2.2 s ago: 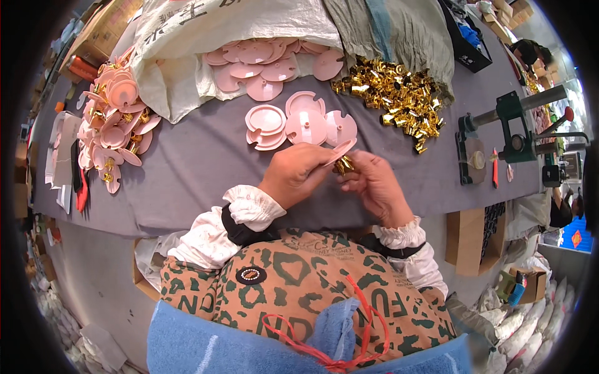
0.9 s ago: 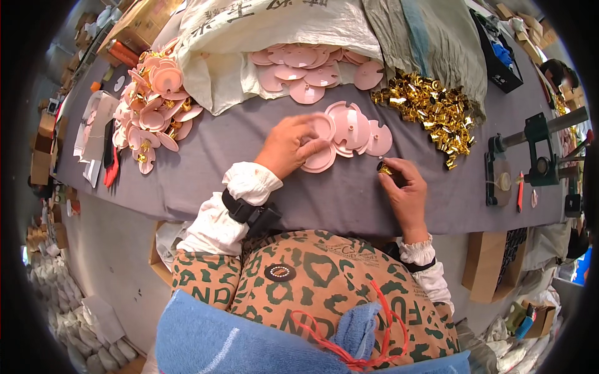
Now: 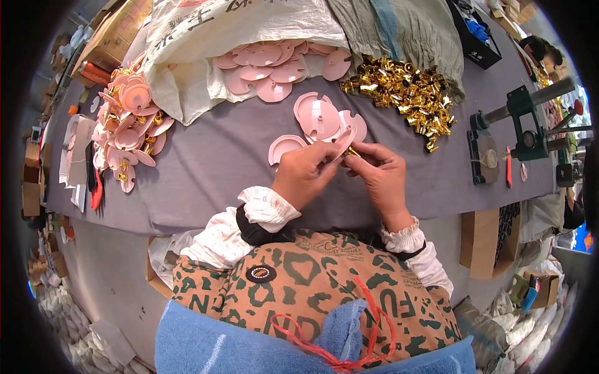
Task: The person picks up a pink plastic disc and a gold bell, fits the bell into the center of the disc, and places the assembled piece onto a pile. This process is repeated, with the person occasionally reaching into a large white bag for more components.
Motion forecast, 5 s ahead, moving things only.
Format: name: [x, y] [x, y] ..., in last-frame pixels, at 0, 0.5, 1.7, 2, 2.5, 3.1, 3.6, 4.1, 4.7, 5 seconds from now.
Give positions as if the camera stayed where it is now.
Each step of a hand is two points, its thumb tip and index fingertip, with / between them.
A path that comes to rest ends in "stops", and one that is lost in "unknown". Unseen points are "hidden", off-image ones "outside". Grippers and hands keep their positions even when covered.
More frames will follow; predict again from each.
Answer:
pink plastic disc: [343, 147] [222, 92] [127, 79] [127, 79] [127, 79] hidden hidden hidden hidden hidden
gold bell: [352, 153] [232, 103] hidden hidden hidden hidden hidden hidden hidden hidden
pink plastic disc: [320, 119] [320, 119] [336, 121] [344, 126] [338, 139] hidden hidden hidden hidden hidden
gold bell: hidden hidden [348, 134] [354, 138] [346, 148] hidden hidden hidden hidden hidden
pink plastic disc: [287, 152] [287, 152] [287, 152] [287, 152] [287, 152] [287, 152] [290, 148] [318, 143] [332, 143] [280, 137]
gold bell: hidden hidden hidden hidden hidden hidden [363, 158] [330, 155] [340, 157] [294, 149]
left hand: [336, 160]/[336, 151] [211, 109]/[208, 107] [336, 135]/[336, 125] [341, 144]/[344, 130] [326, 155]/[333, 141] [148, 87]/[139, 77] [294, 162]/[298, 143] [317, 157]/[321, 136] [321, 167]/[337, 135] [271, 152]/[281, 130]
right hand: [349, 160]/[352, 145] [398, 130]/[400, 116] [350, 141]/[355, 126] [356, 145]/[362, 132] [349, 147]/[350, 137] [413, 117]/[413, 107] [365, 162]/[366, 148] [335, 164]/[336, 147] [342, 161]/[342, 149] [341, 152]/[338, 144]

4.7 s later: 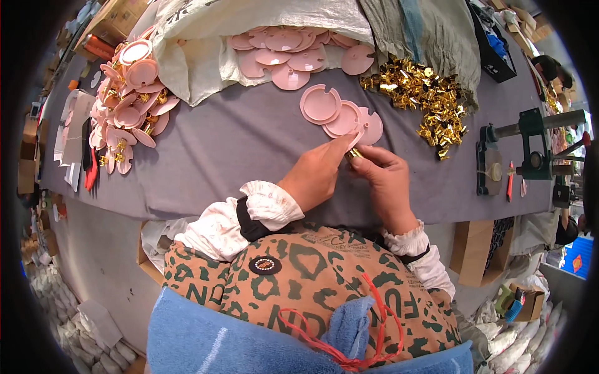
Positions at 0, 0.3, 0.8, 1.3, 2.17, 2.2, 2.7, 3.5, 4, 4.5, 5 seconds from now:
pink plastic disc: [353, 141] [300, 129] hidden hidden hidden hidden hidden hidden hidden hidden hidden
gold bell: [354, 154] [308, 142] hidden hidden hidden hidden hidden hidden hidden hidden hidden
pink plastic disc: [320, 104] [320, 104] [320, 104] [320, 89] [337, 117] [338, 121] [263, 159] hidden hidden hidden hidden
gold bell: hidden hidden hidden [384, 111] [355, 126] [358, 126] [293, 153] hidden hidden hidden hidden
left hand: [334, 163]/[355, 132] [282, 143]/[296, 120] [210, 95]/[210, 72] [321, 101]/[326, 88] [345, 133]/[345, 117] [346, 134]/[347, 117] [277, 172]/[265, 143] [136, 242]/[130, 239] [216, 260]/[215, 261] [211, 260]/[205, 257] [207, 249]/[192, 245]
right hand: [356, 159]/[356, 146] [355, 149]/[352, 140] [397, 102]/[400, 91] [384, 119]/[390, 102] [360, 133]/[360, 119] [360, 134]/[360, 120] [293, 153]/[286, 139] [180, 227]/[153, 225] [155, 212]/[126, 213] [155, 208]/[126, 210] [151, 207]/[123, 204]

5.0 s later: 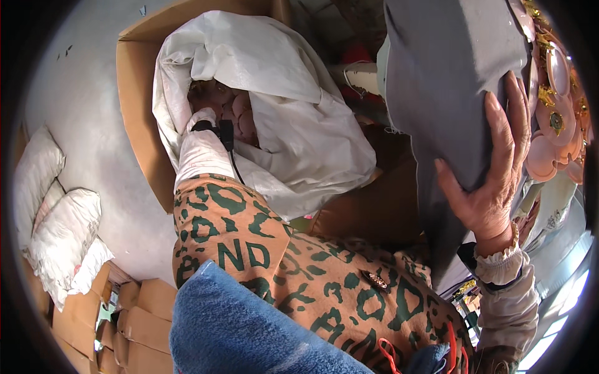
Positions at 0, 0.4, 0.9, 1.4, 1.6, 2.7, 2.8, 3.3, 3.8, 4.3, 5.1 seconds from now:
pink disc with gold bell: hidden hidden [241, 87] hidden hidden [524, 17] hidden hidden hidden hidden hidden
large white printed sack: [547, 182] [547, 182] [547, 182] [547, 182] [547, 182] [547, 182] [547, 182] [547, 182] [547, 182] [553, 183] [536, 122]
left hand: [222, 98]/[210, 74] [222, 104]/[209, 91] [241, 125]/[236, 99] [509, 72]/[525, 20] [498, 81]/[520, 16] [486, 68]/[537, 38] [494, 79]/[550, 63] [506, 205]/[514, 198] [522, 159]/[525, 148] [539, 160]/[543, 158] [540, 92]/[542, 89]
right hand: [459, 157]/[484, 88] [457, 153]/[480, 88] [433, 147]/[459, 86] [509, 166]/[555, 171] [544, 135]/[576, 139] [506, 250]/[527, 245] [477, 266]/[493, 260] [451, 273]/[458, 274] stops

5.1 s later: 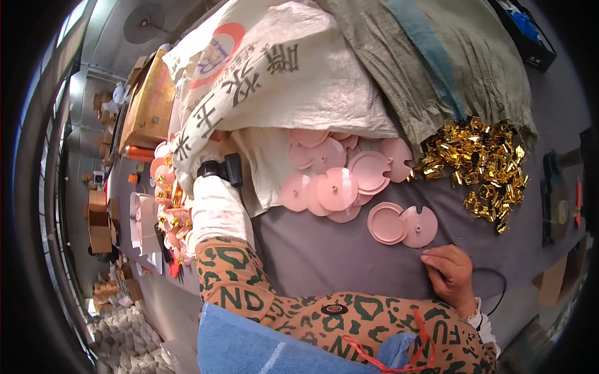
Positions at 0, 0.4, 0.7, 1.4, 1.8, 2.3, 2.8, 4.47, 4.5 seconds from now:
pink plastic disc: [387, 223] [387, 223] [387, 223] [387, 223] [387, 223] [394, 228] [388, 251] hidden hidden
gold bell: hidden hidden hidden hidden hidden [473, 206] [458, 229] hidden hidden
large white printed sack: [262, 84] [268, 76] [262, 76] [266, 73] [264, 94] stops
left hand: [222, 125]/[221, 116] [245, 115]/[243, 105] [262, 90]/[260, 80] [301, 114]/[300, 104] [300, 122]/[300, 122] [388, 227]/[396, 204] [398, 272]/[396, 229] [354, 231]/[344, 211] [357, 233]/[347, 213]
right hand: [428, 265]/[426, 260] [429, 268]/[427, 262] [426, 268]/[424, 262] [425, 262]/[423, 256] [423, 263]/[420, 258] [471, 213]/[474, 200] [457, 233]/[459, 221] [457, 220]/[462, 205] [455, 225]/[460, 211]

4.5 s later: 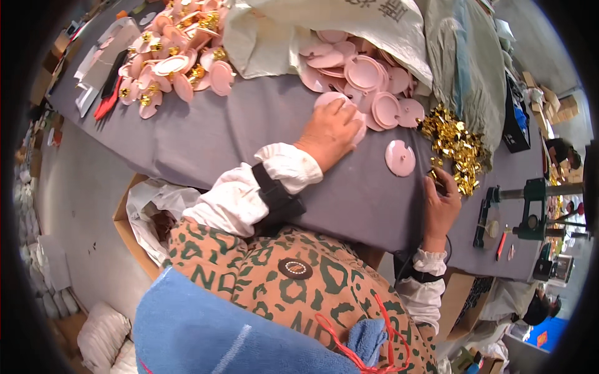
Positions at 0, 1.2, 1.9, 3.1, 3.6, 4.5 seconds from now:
pink plastic disc: [348, 124] [370, 151] [372, 158] hidden hidden hidden
gold bell: [432, 174] [376, 166] [376, 167] hidden hidden hidden
pink plastic disc: [328, 103] [328, 103] [328, 103] [333, 111] [355, 151] [314, 96]
gold bell: hidden hidden hidden [402, 180] [378, 172] hidden
left hand: [349, 139]/[360, 112] [362, 166]/[367, 154] [361, 171]/[381, 149] [337, 125]/[344, 98] [354, 138]/[366, 132] [318, 99]/[319, 88]
right hand: [426, 178]/[435, 168] [372, 173]/[383, 163] [375, 171]/[385, 160] [403, 187]/[408, 174] [377, 181]/[385, 169] [389, 196]/[394, 183]

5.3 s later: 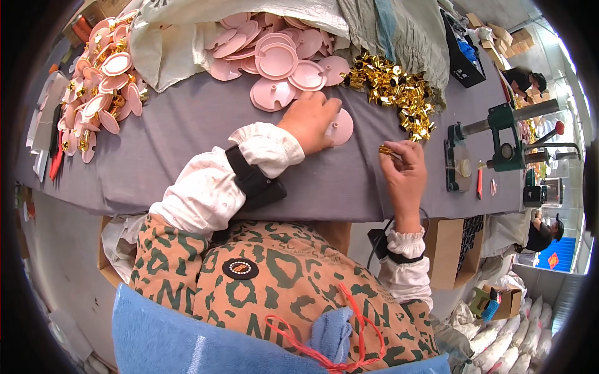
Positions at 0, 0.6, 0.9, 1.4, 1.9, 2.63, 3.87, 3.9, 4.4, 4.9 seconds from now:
pink plastic disc: [337, 126] [330, 139] [330, 144] hidden hidden hidden hidden hidden hidden hidden
gold bell: [386, 151] [336, 146] [340, 147] [114, 57] hidden hidden hidden hidden hidden hidden
pink plastic disc: [273, 92] [273, 92] [273, 92] [273, 92] [285, 98] [306, 130] hidden hidden hidden hidden
gold bell: hidden hidden hidden [415, 153] [358, 157] [326, 144] hidden hidden hidden hidden
pink plastic disc: hidden hidden hidden hidden hidden hidden [286, 125] [286, 125] [299, 125] [308, 123]
gold bell: hidden hidden hidden hidden hidden hidden [413, 144] [412, 144] [401, 157] [320, 139]
left hand: [328, 133]/[335, 105] [323, 155]/[330, 140] [322, 154]/[328, 146] [124, 47]/[116, 31] [293, 115]/[286, 88] [308, 142]/[305, 120] [252, 106]/[249, 79] [264, 118]/[264, 89] [305, 132]/[301, 116] [306, 143]/[309, 129]
right hand: [384, 154]/[389, 142] [335, 153]/[344, 143] [337, 155]/[346, 143] [409, 156]/[419, 145] [352, 165]/[360, 144] [326, 153]/[332, 138] [407, 148]/[417, 146] [406, 149]/[416, 146] [397, 161]/[402, 146] [320, 148]/[325, 131]

